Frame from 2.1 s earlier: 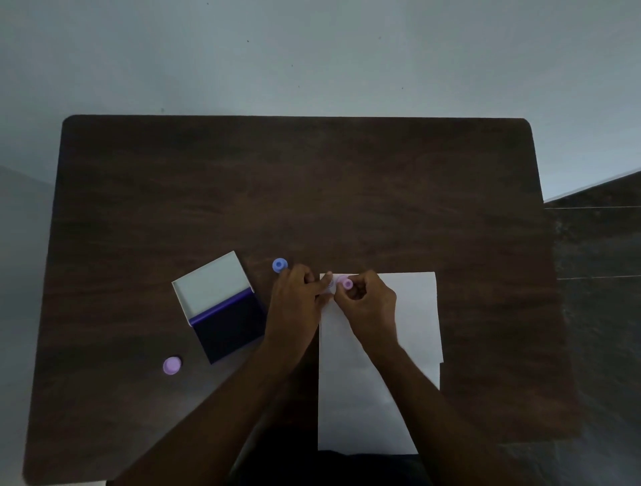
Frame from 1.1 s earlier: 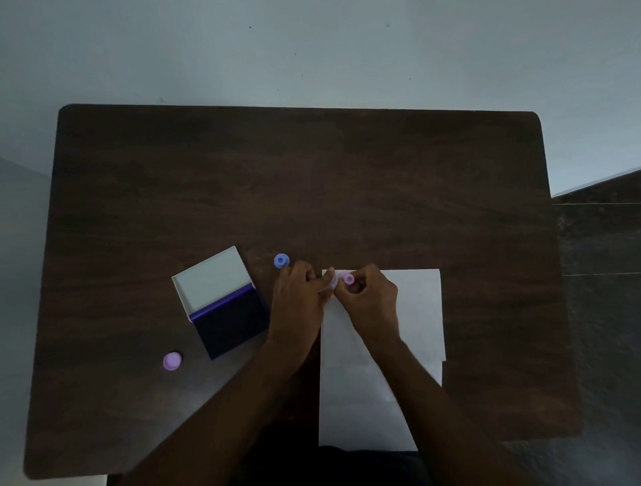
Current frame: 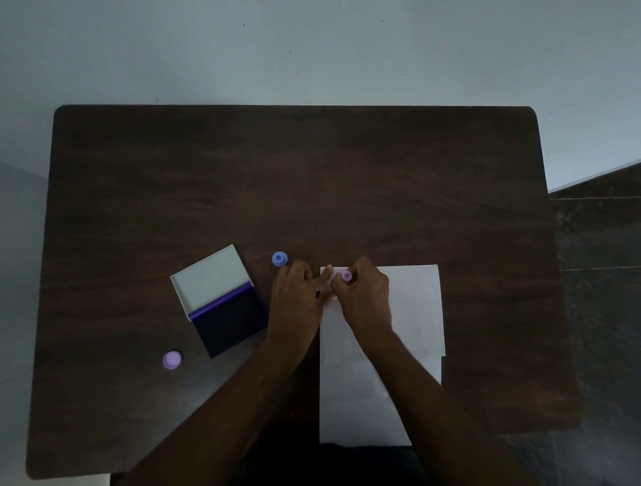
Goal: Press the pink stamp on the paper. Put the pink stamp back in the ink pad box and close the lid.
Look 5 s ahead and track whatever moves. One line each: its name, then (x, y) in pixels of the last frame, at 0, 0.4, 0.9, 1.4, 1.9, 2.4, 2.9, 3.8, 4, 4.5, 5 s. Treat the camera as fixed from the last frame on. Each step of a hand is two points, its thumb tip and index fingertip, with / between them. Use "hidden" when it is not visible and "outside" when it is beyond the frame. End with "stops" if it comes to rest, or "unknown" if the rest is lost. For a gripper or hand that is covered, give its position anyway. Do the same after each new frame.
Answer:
pink stamp: (346, 276) (347, 276) (375, 304) (361, 311) (307, 323) (212, 351) (177, 370) (176, 369) (173, 372) (176, 369) (172, 374)
pink stamp cap with yellow smiley: (172, 360) (172, 360) (172, 360) (172, 360) (172, 360) (171, 360) (169, 361) (141, 375) (154, 367) (182, 359) (178, 366)
left hand: (327, 287)/(314, 277) (328, 284)/(314, 276) (339, 289)/(320, 267) (331, 282)/(318, 260) (281, 327)/(255, 307) (185, 366)/(185, 351) (170, 365)/(155, 351) (149, 373)/(137, 365) (158, 375)/(151, 350) (188, 369)/(174, 347) (186, 373)/(176, 352)
right hand: (334, 269)/(346, 278) (333, 272)/(346, 277) (370, 295)/(372, 304) (357, 301)/(358, 302) (304, 311)/(306, 310) (228, 338)/(227, 328) (201, 349)/(199, 342) (203, 347)/(200, 344) (200, 351)/(197, 347) (200, 350)/(198, 347) (195, 357)/(188, 351)

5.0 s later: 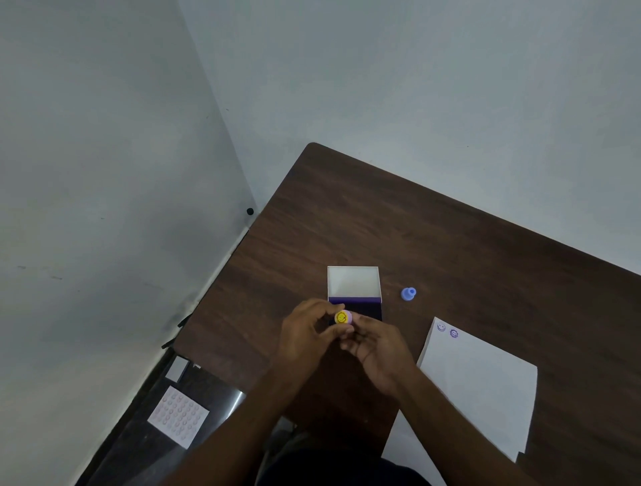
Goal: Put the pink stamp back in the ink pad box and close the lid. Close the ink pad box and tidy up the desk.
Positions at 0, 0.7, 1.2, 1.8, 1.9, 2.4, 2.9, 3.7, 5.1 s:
pink stamp: (349, 318) (361, 314) (412, 310) (419, 306) stops
pink stamp cap with yellow smiley: (343, 318) (355, 314) (404, 311) hidden hidden hidden hidden hidden hidden
ink pad box with hinged lid: (355, 299) (355, 299) (355, 299) (355, 299) (355, 299) (355, 299) (355, 299) (355, 300) (359, 319)
left hand: (350, 324)/(345, 309) (355, 324)/(347, 303) (381, 316)/(380, 305) (399, 319)/(390, 304) (403, 305)/(404, 297) (400, 309)/(407, 304) (385, 296)/(383, 289) (329, 289)/(330, 275) (322, 322)/(326, 311)
right hand: (353, 319)/(341, 316) (367, 316)/(354, 315) (406, 304)/(411, 309) (419, 301)/(420, 310) (419, 301)/(420, 310) (409, 306)/(419, 310) (408, 295)/(410, 292) (379, 292)/(377, 275) (397, 326)/(394, 312)

